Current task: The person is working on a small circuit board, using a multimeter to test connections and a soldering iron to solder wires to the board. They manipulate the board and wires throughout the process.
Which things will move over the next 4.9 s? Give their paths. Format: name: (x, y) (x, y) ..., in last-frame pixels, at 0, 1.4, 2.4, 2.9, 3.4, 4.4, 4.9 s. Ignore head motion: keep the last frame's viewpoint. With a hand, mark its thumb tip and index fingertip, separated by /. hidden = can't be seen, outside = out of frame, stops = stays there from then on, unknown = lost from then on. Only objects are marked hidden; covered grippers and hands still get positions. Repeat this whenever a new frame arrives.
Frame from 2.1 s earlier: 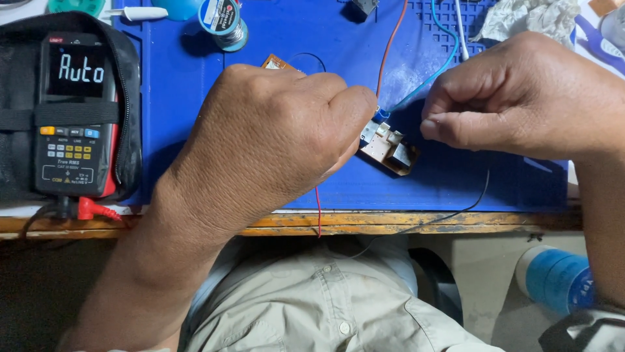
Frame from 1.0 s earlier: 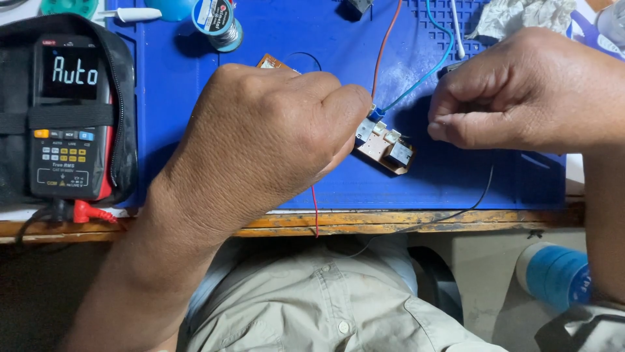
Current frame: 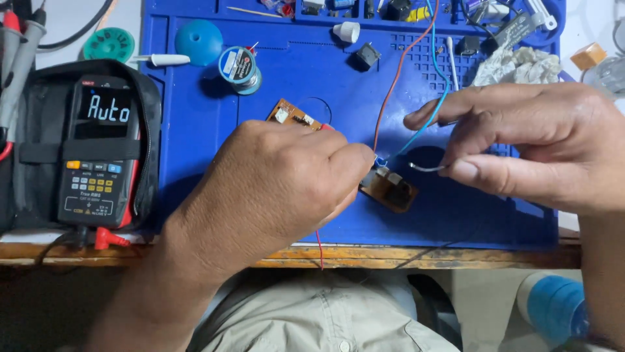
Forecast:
thin black wire: (439, 248) (427, 228) (424, 222) (422, 216) (427, 195) (465, 245) (461, 247)
light blue wire: (445, 93) (448, 85) (448, 87) (449, 83) (451, 82) (453, 109) (450, 105)
left hand: (340, 153)/(330, 181) (356, 154)/(343, 185) (347, 152)/(339, 184) (355, 151)/(342, 180) (338, 139)/(342, 177) (322, 153)/(333, 170) (323, 151)/(329, 175)
right hand: (457, 166)/(456, 173) (445, 221)/(426, 223) (444, 220)/(429, 214) (445, 211)/(430, 208) (453, 195)/(436, 189) (426, 168)/(427, 163) (424, 170)/(427, 167)

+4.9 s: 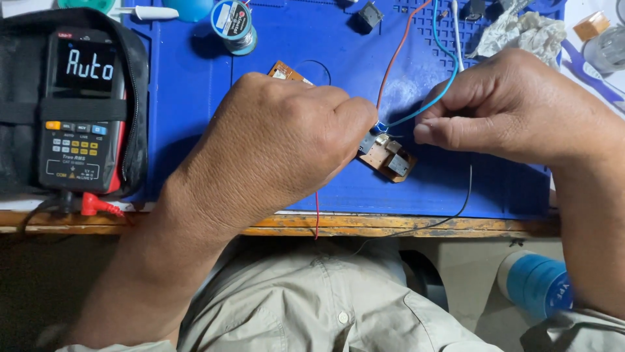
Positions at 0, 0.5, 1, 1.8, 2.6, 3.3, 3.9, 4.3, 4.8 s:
thin black wire: (457, 215) (458, 217) (462, 219) (465, 217) (468, 224) (465, 215) (466, 211) (463, 199) (459, 202)
long brown circuit board: (342, 122) (343, 122) (341, 122) (342, 121) (348, 116) (349, 113) (339, 111) (338, 107) (343, 109)
left hand: (322, 114)/(328, 138) (327, 112)/(328, 140) (332, 111)/(329, 137) (333, 109)/(328, 137) (330, 104)/(333, 133) (326, 89)/(333, 127) (314, 87)/(318, 137) (330, 96)/(341, 138) (339, 111)/(349, 141)
right hand: (423, 138)/(425, 137) (424, 139)/(432, 143) (431, 141)/(439, 145) (446, 145)/(447, 150) (444, 161)/(452, 173) (453, 146)/(454, 148) (443, 146)/(444, 139) (452, 132)/(436, 126) (451, 138)/(442, 126)

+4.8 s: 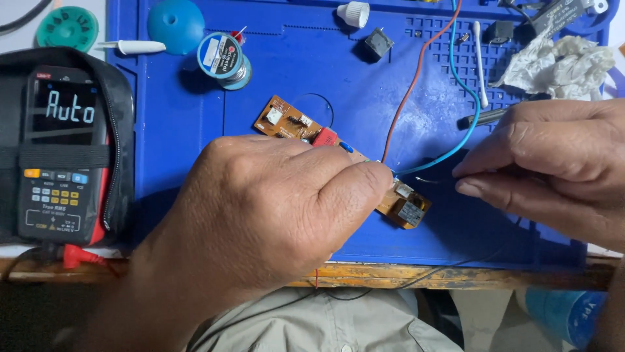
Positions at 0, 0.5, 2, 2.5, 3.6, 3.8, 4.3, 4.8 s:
left hand: (337, 162)/(349, 199) (402, 187)/(364, 222) (417, 195)/(385, 213) (417, 194)/(385, 213) (418, 194)/(389, 208) (416, 193)/(393, 204) (417, 191)/(390, 206) (417, 191)/(388, 209)
right hand: (470, 183)/(459, 168) (446, 188)/(446, 190) (449, 188)/(456, 192) stops

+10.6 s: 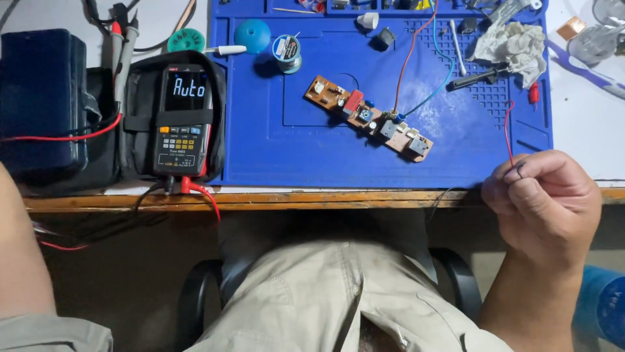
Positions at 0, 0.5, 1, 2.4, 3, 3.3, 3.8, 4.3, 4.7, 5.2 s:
thin red wire: (508, 137) hidden hidden (396, 139) (399, 135) (402, 138) stops
thin black wire: (439, 198) hidden hidden (446, 181) (452, 181) stops

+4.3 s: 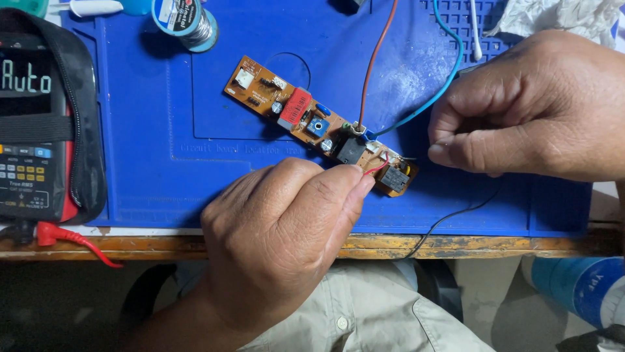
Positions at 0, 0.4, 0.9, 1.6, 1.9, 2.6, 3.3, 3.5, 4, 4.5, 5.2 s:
left hand: (365, 174)/(360, 179) (367, 176)/(363, 174) (369, 177)/(366, 172) (365, 172)/(350, 173) (359, 173)/(344, 175) (360, 173)/(349, 181) (368, 180)/(360, 189) (367, 176)/(360, 184) stops
right hand: (433, 155)/(450, 163) (434, 153)/(451, 162) (434, 153)/(451, 163) (422, 140)/(443, 150) (420, 141)/(432, 146) (419, 145)/(435, 150) (434, 150)/(463, 163) (435, 152)/(459, 162) stops

